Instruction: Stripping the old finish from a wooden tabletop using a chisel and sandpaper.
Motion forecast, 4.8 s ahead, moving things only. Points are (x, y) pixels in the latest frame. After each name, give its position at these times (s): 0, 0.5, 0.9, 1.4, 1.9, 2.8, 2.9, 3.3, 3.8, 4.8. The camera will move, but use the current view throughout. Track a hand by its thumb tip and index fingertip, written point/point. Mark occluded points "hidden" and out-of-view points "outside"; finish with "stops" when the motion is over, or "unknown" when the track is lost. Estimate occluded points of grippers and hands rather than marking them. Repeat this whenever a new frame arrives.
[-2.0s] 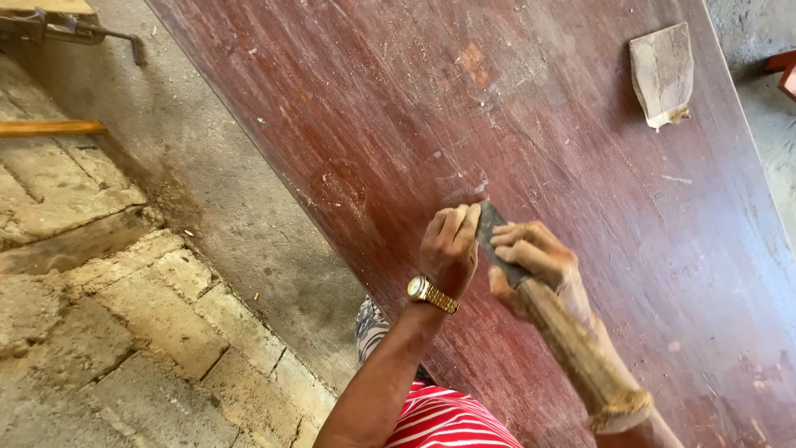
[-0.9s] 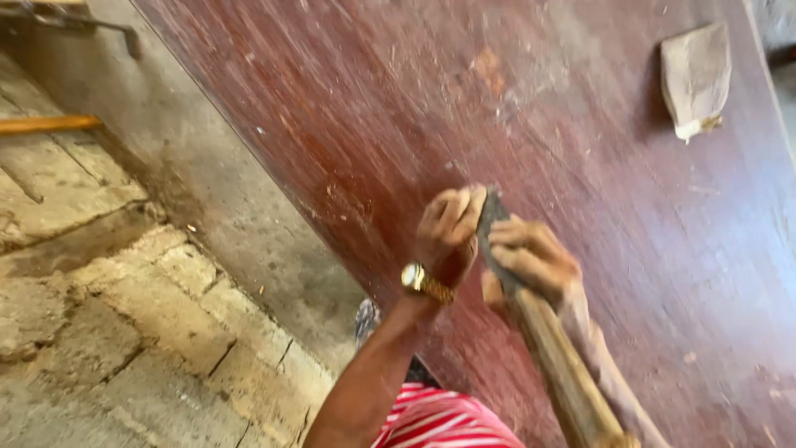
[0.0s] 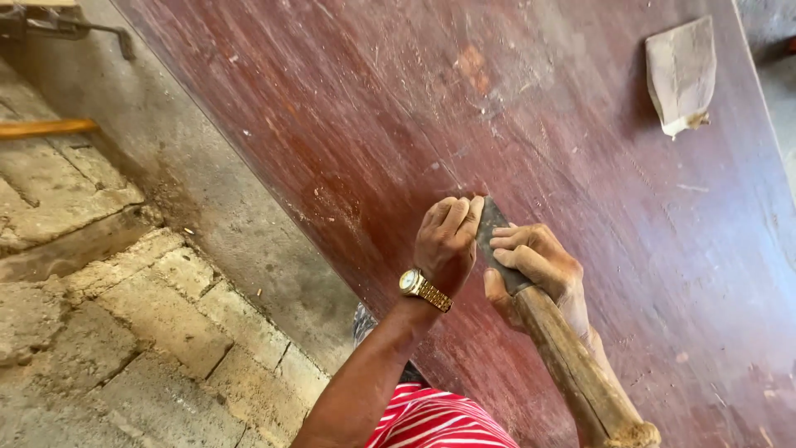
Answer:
wooden-handled chisel: (545, 316) (542, 316) (538, 312) (553, 332) (539, 331) (539, 315) (544, 322) (538, 302) (501, 329) (523, 363)
left hand: (474, 215)/(479, 195) (480, 211)/(477, 194) (482, 202)/(476, 186) (482, 223)/(480, 210) (472, 230)/(476, 213) (473, 214)/(476, 197) (475, 227)/(482, 205) (476, 203)/(475, 186) (442, 219)/(451, 196) (463, 266)/(465, 252)
right hand: (493, 266)/(503, 255) (487, 264)/(494, 251) (490, 266)/(496, 254) (504, 282)/(508, 268) (489, 289)/(497, 280) (485, 264)/(492, 256) (495, 277)/(504, 269) (485, 256)/(494, 244) (459, 290)/(465, 277) (468, 317)/(478, 310)

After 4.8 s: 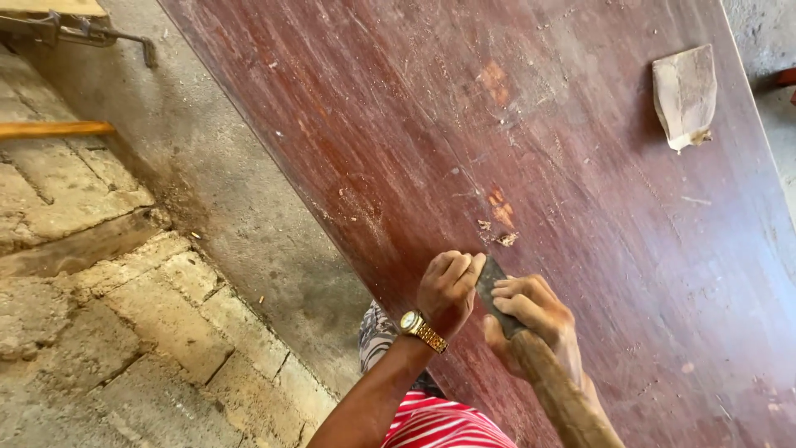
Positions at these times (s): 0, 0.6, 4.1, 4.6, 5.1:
wooden-handled chisel: (539, 358) (563, 356) outside outside outside
left hand: (479, 267)/(480, 253) (497, 273)/(502, 254) outside outside outside
right hand: (487, 312)/(497, 304) (514, 314)/(524, 306) outside outside outside

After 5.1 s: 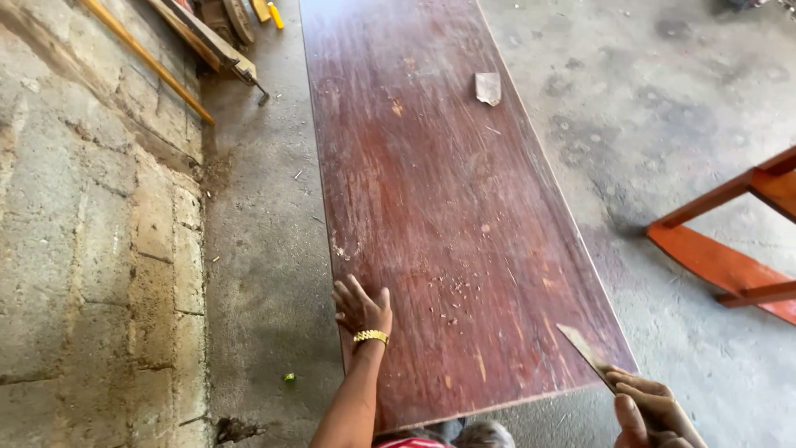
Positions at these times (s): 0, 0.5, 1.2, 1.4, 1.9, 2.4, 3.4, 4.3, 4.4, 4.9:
wooden-handled chisel: (637, 406) (570, 231) (524, 122) (519, 116) (536, 131) (520, 140) (529, 126) (539, 128) (534, 122) (529, 125)
left hand: (384, 288)/(345, 274) (370, 254)/(334, 248) (373, 252)/(339, 246) (374, 249)/(340, 244) (375, 250)/(341, 244) (357, 232)/(320, 242) (353, 213)/(321, 225) stops
right hand: (628, 389)/(617, 400) (534, 219)/(532, 218) (497, 120)/(499, 125) (496, 120)/(501, 125) (507, 134)/(512, 140) (490, 138)/(495, 139) (492, 123)/(495, 127) (494, 132)/(497, 135) (495, 122)/(497, 126) (488, 129)/(493, 133)

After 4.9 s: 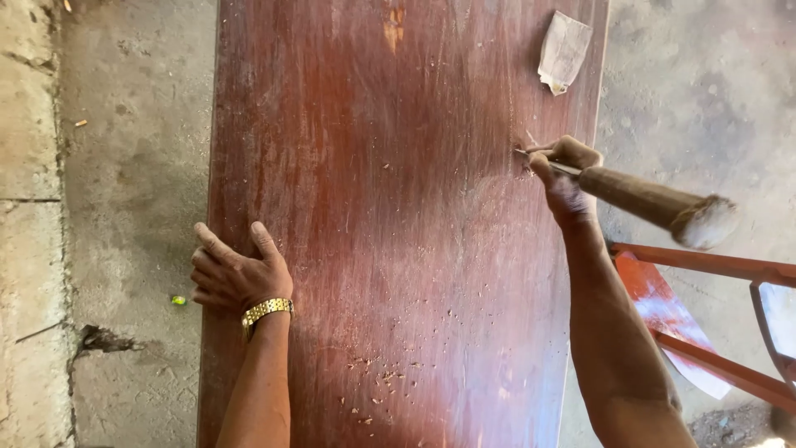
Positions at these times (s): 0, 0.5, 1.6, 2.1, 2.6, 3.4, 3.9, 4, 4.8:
wooden-handled chisel: (599, 183) (598, 171) (608, 197) (602, 195) (590, 103) (568, 200) (486, 165) (489, 172) (539, 160)
left hand: (258, 221)/(195, 223) (256, 223)/(194, 225) (261, 222)/(198, 224) (281, 223)/(232, 210) (531, 127)/(524, 122) (517, 172)/(516, 168) (487, 160)/(492, 150) (466, 161)/(473, 151) (539, 178)/(545, 149)
right hand: (531, 152)/(536, 160) (534, 143)/(539, 151) (537, 157)/(540, 164) (533, 159)/(541, 169) (565, 103)/(578, 126) (553, 181)/(562, 186) (554, 133)/(561, 137) (554, 134)/(557, 129) (564, 137)/(575, 140)

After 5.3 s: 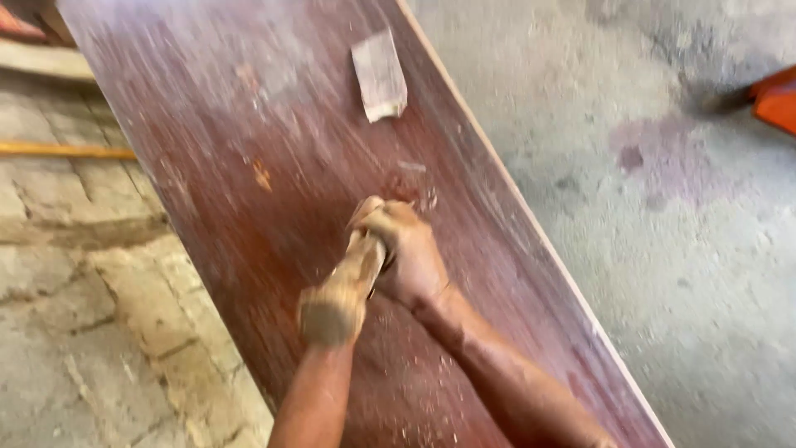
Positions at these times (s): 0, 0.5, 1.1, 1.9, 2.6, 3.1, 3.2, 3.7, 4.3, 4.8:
wooden-handled chisel: (364, 255) (351, 230) (336, 237) (473, 355) (501, 290) (443, 206) (445, 207) (449, 199) (458, 206) (448, 210)
left hand: (384, 214)/(389, 215) (374, 213)/(384, 213) (359, 200)/(372, 192) (467, 304)/(462, 300) (407, 266)/(384, 255) (292, 313)/(259, 310) (293, 309)/(260, 307) (295, 307)/(260, 306) (291, 305)/(256, 305) (299, 306)/(264, 304)
right hand: (348, 255)/(353, 235) (342, 226)/(348, 212) (329, 226)/(338, 211) (445, 341)/(439, 343) (404, 280)/(402, 267) (381, 201)/(383, 203) (385, 201)/(388, 201) (388, 193)/(396, 198) (393, 205)/(396, 209) (386, 206)/(393, 211)

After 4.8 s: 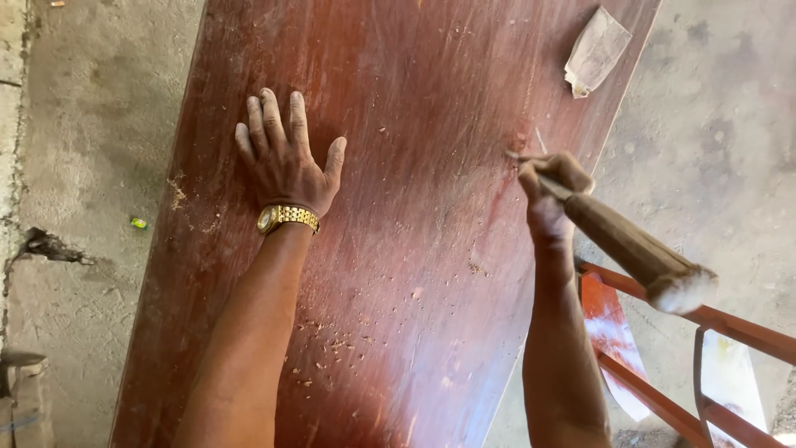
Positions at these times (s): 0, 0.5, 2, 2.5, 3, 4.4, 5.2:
wooden-handled chisel: (588, 214) outside outside outside outside outside outside
left hand: (341, 136)/(293, 90) (337, 141)/(289, 91) (366, 424)/(386, 413) (494, 413)/(488, 407) (495, 376)/(520, 371) (512, 362)/(535, 359) (568, 402)/(585, 390)
right hand: (530, 156)/(531, 165) (524, 379)/(524, 385) outside outside outside outside outside

